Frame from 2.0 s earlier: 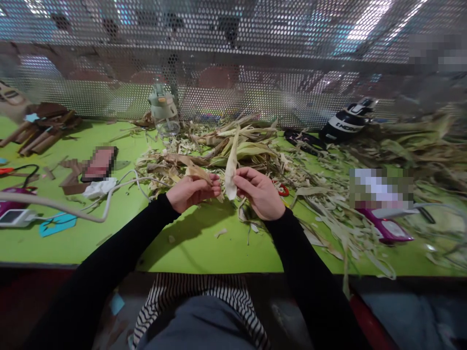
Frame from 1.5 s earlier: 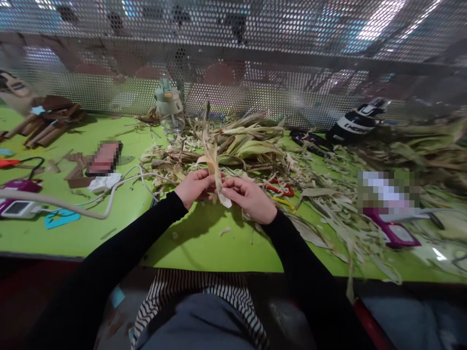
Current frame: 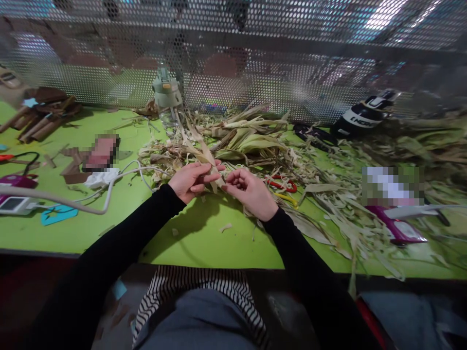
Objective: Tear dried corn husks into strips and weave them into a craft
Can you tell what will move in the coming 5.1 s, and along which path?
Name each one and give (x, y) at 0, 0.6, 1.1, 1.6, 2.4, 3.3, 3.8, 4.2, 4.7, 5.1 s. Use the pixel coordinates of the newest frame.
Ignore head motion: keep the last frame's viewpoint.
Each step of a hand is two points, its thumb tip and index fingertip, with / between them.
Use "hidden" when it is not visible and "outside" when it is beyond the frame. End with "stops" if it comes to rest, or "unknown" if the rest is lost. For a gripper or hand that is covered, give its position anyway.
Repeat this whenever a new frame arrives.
small bundle of pale corn husks: (209, 162) (210, 163) (207, 159) (212, 161) (242, 167) (229, 174) (234, 170) (241, 176) (241, 181) (227, 197)
left hand: (211, 165)/(221, 162) (212, 165)/(221, 161) (214, 164)/(222, 159) (216, 165)/(223, 169) (237, 183)/(239, 194) unknown
right hand: (222, 186)/(228, 183) (225, 184)/(224, 185) (222, 184)/(226, 185) (218, 186)/(223, 191) (339, 108)/(302, 132) (235, 166)/(228, 165) (242, 160)/(247, 154) (244, 163)/(252, 156) (247, 164)/(253, 165) (229, 172)/(238, 167)

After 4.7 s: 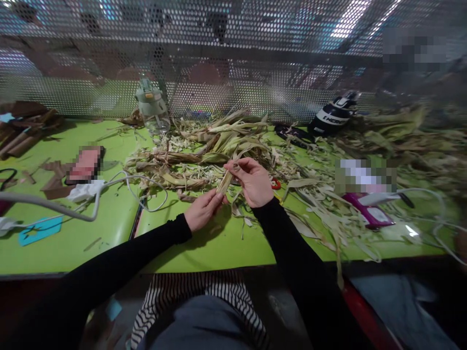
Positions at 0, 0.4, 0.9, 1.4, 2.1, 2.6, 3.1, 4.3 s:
small bundle of pale corn husks: (225, 182) (212, 198) (209, 203) (212, 201) (199, 196) (199, 195) (199, 193) (138, 187)
left hand: (226, 191)/(226, 203) (227, 186)/(223, 191) (223, 182)/(223, 190) (221, 182)/(221, 187) (213, 179)/(211, 185) unknown
right hand: (229, 165)/(235, 165) (212, 174)/(222, 168) (212, 175)/(220, 157) (213, 174)/(222, 153) (212, 174)/(214, 165) unknown

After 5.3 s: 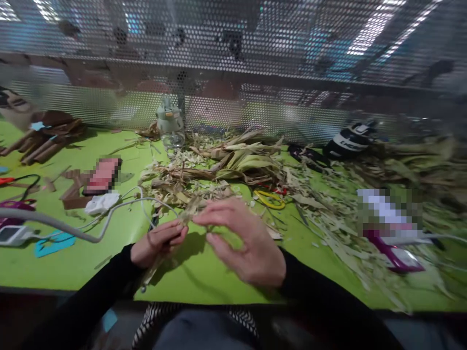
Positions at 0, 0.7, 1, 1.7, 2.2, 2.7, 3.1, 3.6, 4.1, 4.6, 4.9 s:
small bundle of pale corn husks: (172, 233) (171, 243) (168, 235) (152, 206) (145, 205) (145, 203) (161, 212) (167, 215) (169, 218) stops
heap of long green corn husks: (247, 157) (247, 157) (247, 157) (247, 157) (247, 157) (241, 166) (236, 172) (230, 171) (225, 131) (233, 139) (242, 144)
tangled clump of brown husks: (182, 185) (182, 185) (182, 185) (213, 160) (236, 147) hidden hidden hidden hidden hidden hidden
left hand: (186, 224)/(181, 237) (185, 229)/(179, 240) (179, 218)/(174, 229) (160, 195)/(159, 199) (154, 191)/(150, 196) (154, 190)/(150, 196) (172, 202)/(169, 210) (179, 205)/(177, 215) stops

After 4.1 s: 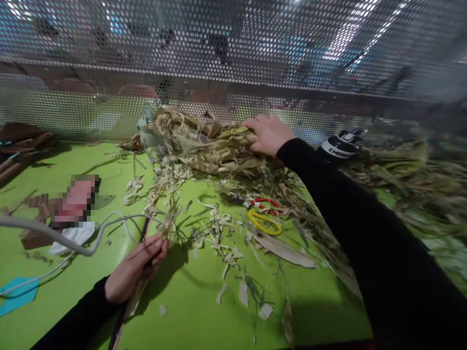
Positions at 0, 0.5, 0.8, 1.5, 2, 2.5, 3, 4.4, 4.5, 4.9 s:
small bundle of pale corn husks: (152, 255) (155, 254) (154, 251) (136, 245) (118, 240) (126, 243) (137, 245) (169, 246) (171, 243) (176, 248)
heap of long green corn husks: (213, 146) (222, 154) (230, 160) stops
broad flat pale husk leaf: (283, 251) (283, 251) (283, 251) (276, 256) (261, 202) (257, 204) stops
left hand: (165, 240)/(165, 252) (165, 240)/(164, 251) (166, 239)/(162, 250) (146, 228)/(144, 232) (129, 224)/(124, 227) (138, 226)/(135, 228) (149, 232)/(147, 234) (182, 228)/(181, 234) (184, 225)/(183, 231) (191, 228)/(189, 235)
right hand: (248, 145)/(241, 127) (232, 154)/(232, 136) (225, 197)/(224, 182) (255, 248)/(255, 228) (257, 201)/(255, 190) (234, 281)/(240, 252) (208, 226)/(211, 210) (199, 233)/(197, 223) (197, 253)/(198, 246) (205, 233)/(203, 226)

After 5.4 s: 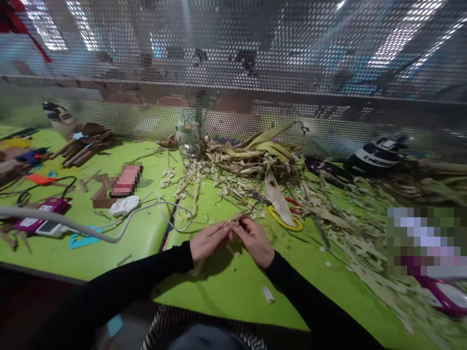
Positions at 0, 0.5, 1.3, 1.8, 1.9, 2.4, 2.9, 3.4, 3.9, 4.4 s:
small bundle of pale corn husks: (223, 231) (216, 236) (216, 240) (215, 239) (214, 234) (214, 237) (207, 228) (206, 221) (251, 201) (207, 175)
thin husk strip: hidden hidden hidden hidden hidden (353, 252) (309, 190) (295, 169) (275, 181) (256, 177)
left hand: (233, 224)/(231, 237) (231, 227)/(228, 240) (230, 229)/(226, 241) (228, 228)/(225, 240) (227, 226)/(224, 238) (228, 228)/(223, 239) (221, 216)/(217, 225) (220, 204)/(218, 212) (269, 183)/(264, 190) (216, 160)/(213, 166)
right hand: (228, 222)/(230, 229) (228, 225)/(227, 236) (228, 227)/(226, 238) (228, 226)/(227, 235) (238, 227)/(237, 227) (352, 247)/(360, 246) (312, 187)/(305, 187) (298, 168)/(291, 161) (284, 168)/(282, 168) (301, 180)/(297, 178)

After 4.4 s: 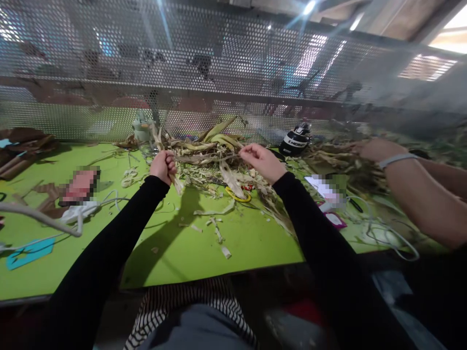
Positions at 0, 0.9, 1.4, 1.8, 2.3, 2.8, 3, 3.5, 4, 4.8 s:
small bundle of pale corn husks: (167, 163) (178, 188) (169, 191) (157, 188) (158, 189) (166, 190) (194, 190) (172, 173) (197, 186) (163, 180)
thin husk strip: (208, 159) (190, 186) (199, 185) (204, 179) (245, 197) (223, 188) (211, 183) (212, 168) (209, 179) (208, 171)
left hand: (174, 150)/(171, 155) (187, 171)/(186, 179) (176, 177)/(177, 184) (161, 175)/(163, 180) (164, 177)/(166, 182) (173, 178)/(175, 185) (203, 175)/(202, 184) (179, 161)/(180, 167) (204, 167)/(207, 175) (168, 166)/(175, 169)
right hand: (239, 157)/(237, 156) (195, 192)/(191, 185) (217, 184)/(219, 186) (243, 172)/(247, 179) (245, 195)/(249, 198) (264, 180)/(265, 177) (218, 200)/(213, 190) (250, 163)/(248, 168) (209, 180)/(209, 185) (247, 162)/(244, 167)

